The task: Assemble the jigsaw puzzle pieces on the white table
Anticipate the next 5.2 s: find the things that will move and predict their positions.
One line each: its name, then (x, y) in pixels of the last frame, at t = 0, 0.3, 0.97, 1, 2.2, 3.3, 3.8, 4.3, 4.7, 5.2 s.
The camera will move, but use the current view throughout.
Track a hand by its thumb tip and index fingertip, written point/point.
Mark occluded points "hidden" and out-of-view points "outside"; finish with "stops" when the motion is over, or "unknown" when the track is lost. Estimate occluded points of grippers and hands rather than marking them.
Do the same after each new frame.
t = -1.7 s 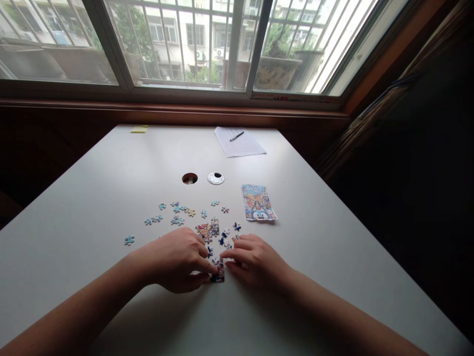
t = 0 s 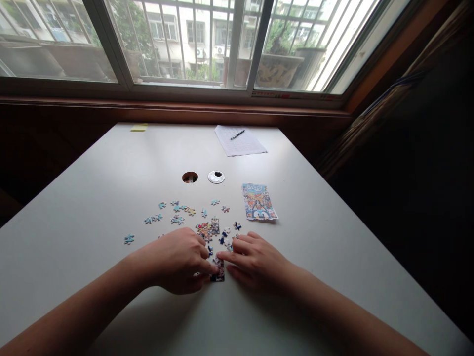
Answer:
left hand: (205, 275)/(215, 278) (205, 274)/(213, 278) (205, 274)/(213, 279) (206, 274)/(214, 279) (209, 274)/(216, 279) (143, 195)/(125, 201) (113, 183)/(110, 195) (118, 183)/(114, 195) stops
right hand: (230, 267)/(219, 257) (231, 267)/(219, 258) (234, 267)/(221, 264) (234, 267)/(221, 264) (236, 271)/(224, 265) (269, 212)/(259, 216) (279, 205)/(268, 216) stops

